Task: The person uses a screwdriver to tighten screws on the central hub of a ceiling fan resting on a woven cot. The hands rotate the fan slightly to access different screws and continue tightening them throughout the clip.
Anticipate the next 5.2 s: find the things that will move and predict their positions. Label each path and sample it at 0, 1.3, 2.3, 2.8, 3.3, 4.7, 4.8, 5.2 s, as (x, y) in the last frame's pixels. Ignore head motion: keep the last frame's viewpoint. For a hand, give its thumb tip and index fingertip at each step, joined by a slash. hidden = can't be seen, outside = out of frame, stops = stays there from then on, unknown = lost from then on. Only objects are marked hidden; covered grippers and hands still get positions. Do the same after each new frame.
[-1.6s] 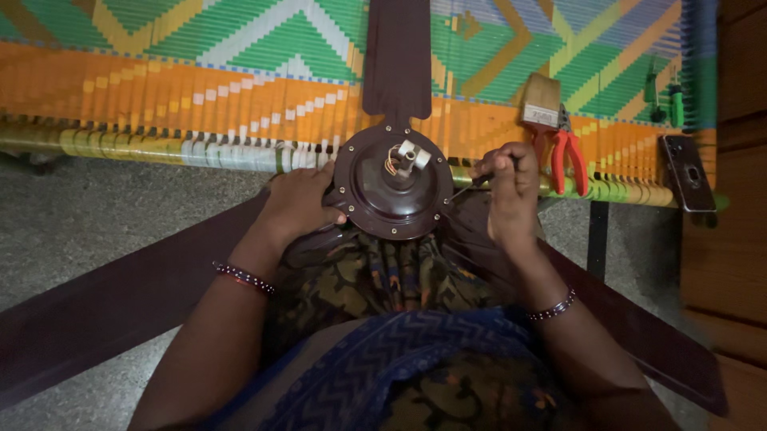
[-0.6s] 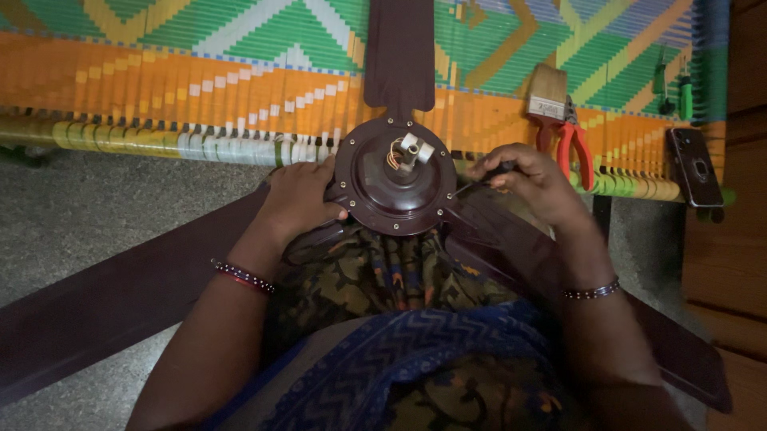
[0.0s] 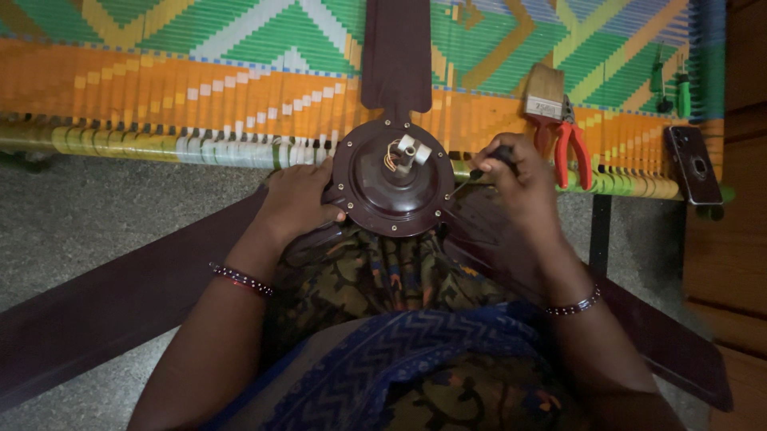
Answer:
black-handled screwdriver: (482, 170) (478, 173) (470, 177) (467, 179) stops
right hand: (484, 159)/(490, 148) (486, 156)/(494, 143) (475, 162)/(467, 154) (472, 160)/(473, 157) (477, 188)/(473, 169) (459, 182)/(465, 149) (459, 185)/(462, 153) (469, 185)/(471, 169)

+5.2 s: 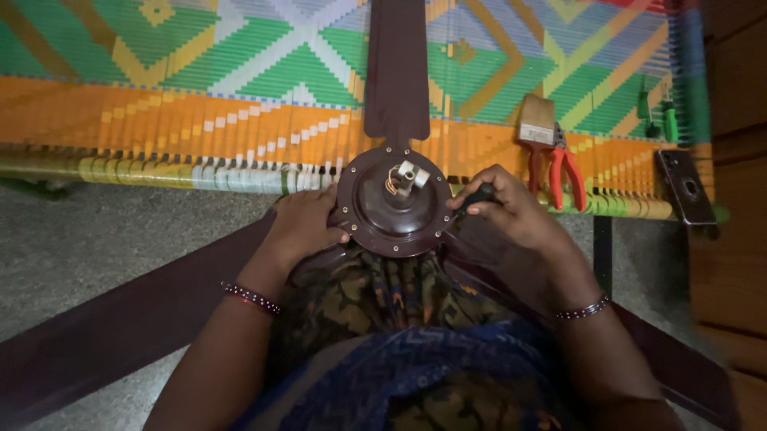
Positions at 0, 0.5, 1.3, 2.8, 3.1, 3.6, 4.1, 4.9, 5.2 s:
black-handled screwdriver: (469, 204) (468, 201) (478, 202) (474, 203) (474, 203) (473, 205) (465, 208) (467, 197) (480, 185)
left hand: (345, 239)/(334, 184) (346, 241)/(332, 184) (347, 241)/(336, 184) (437, 300)/(408, 303) (430, 297)/(433, 298) (431, 300)/(412, 303) (413, 243)/(409, 235) (347, 195)/(345, 169) (349, 193)/(347, 169)
right hand: (470, 205)/(471, 190) (468, 206)/(467, 189) (484, 200)/(487, 182) (478, 206)/(481, 189) (478, 207)/(479, 192) (478, 209)/(478, 197) (468, 214)/(462, 200) (461, 191)/(478, 167) (482, 179)/(495, 158)

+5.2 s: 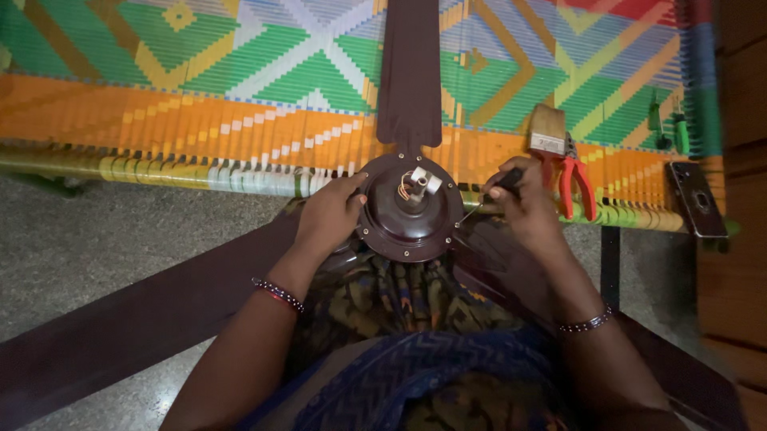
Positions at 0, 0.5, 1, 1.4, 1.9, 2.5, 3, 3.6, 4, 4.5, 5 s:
black-handled screwdriver: (491, 194) (488, 198) (489, 199) (486, 201) (479, 200) (476, 201) (496, 189) (493, 193) stops
left hand: (362, 199)/(361, 175) (359, 197)/(358, 176) (362, 201)/(358, 179) (365, 210)/(359, 180) (384, 247)/(370, 180) (387, 245)/(369, 182) (385, 246)/(369, 181) (386, 246)/(369, 181) (386, 246)/(369, 181) (385, 246)/(369, 180) (384, 260)/(369, 181)
right hand: (493, 188)/(507, 167) (487, 198)/(493, 181) (487, 197)/(496, 184) (486, 206)/(490, 187) (475, 200)/(480, 178) (474, 199)/(485, 177) (494, 186)/(512, 160) (491, 186)/(512, 163) (488, 187)/(513, 155) (497, 192)/(500, 165) (494, 193)/(492, 168)

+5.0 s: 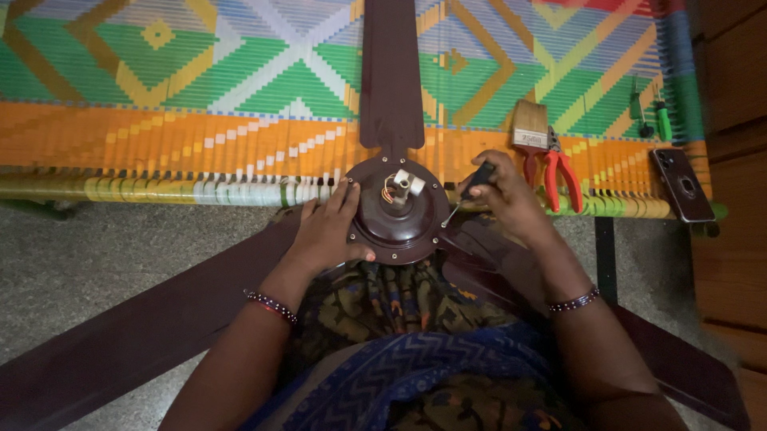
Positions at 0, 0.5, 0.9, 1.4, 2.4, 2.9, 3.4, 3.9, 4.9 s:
right hand: (478, 189)/(475, 164) (466, 178)/(490, 160) (460, 182)/(477, 171) (490, 176)/(474, 158) (468, 181)/(516, 123) (483, 181)/(477, 165) (472, 178)/(467, 167) (459, 182)/(474, 165) (498, 173)/(472, 166)

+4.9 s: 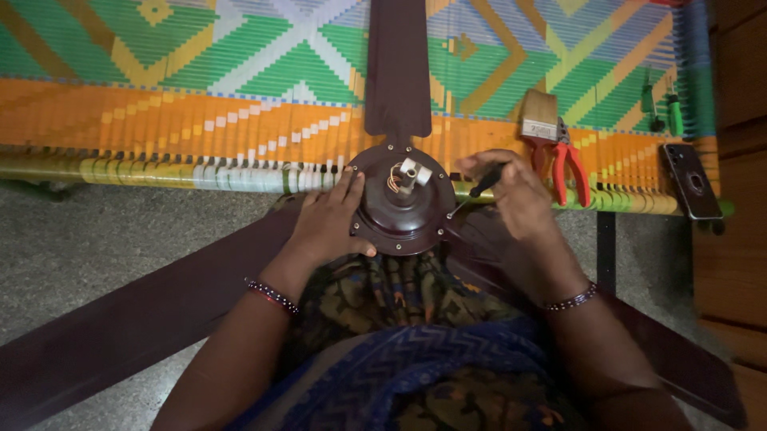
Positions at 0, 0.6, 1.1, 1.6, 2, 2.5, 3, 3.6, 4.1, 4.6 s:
right hand: (510, 167)/(483, 158) (518, 146)/(499, 145) (498, 166)/(496, 156) (497, 156)/(495, 144) (494, 166)/(497, 149) (507, 164)/(493, 165) (517, 169)/(513, 159) (486, 181)/(471, 186) (499, 170)/(488, 164) (503, 179)/(488, 165)

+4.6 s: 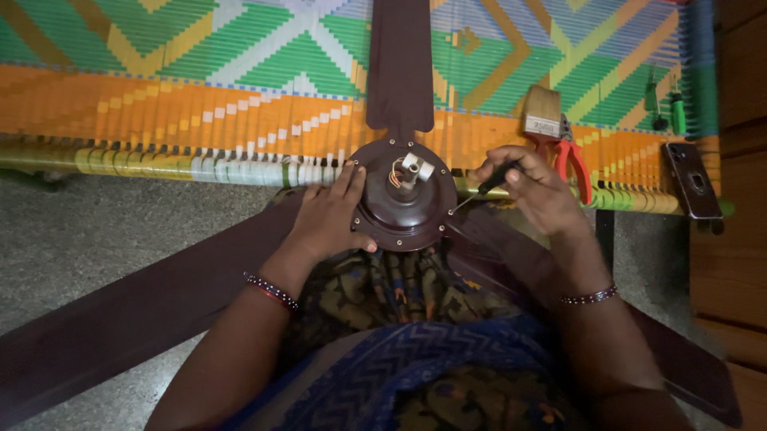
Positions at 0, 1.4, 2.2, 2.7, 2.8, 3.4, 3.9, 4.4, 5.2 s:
black-handled screwdriver: (489, 183) (495, 179) (479, 191) (477, 191) (475, 193) (468, 197) (473, 195) (524, 213) (507, 240)
left hand: (372, 253)/(361, 168) (374, 254)/(361, 168) (373, 254)/(361, 168) (374, 254)/(361, 168) (374, 255)/(362, 167) (373, 254)/(362, 168) (370, 253)/(361, 171) (357, 236)/(340, 171) (346, 216)/(339, 178)
right hand: (506, 176)/(491, 160) (498, 164)/(514, 144) (480, 184)/(487, 166) (474, 188)/(482, 169) (469, 192)/(477, 172) (457, 204)/(464, 183) (471, 193)/(485, 173) (546, 206)/(560, 190) (510, 200)/(499, 196)

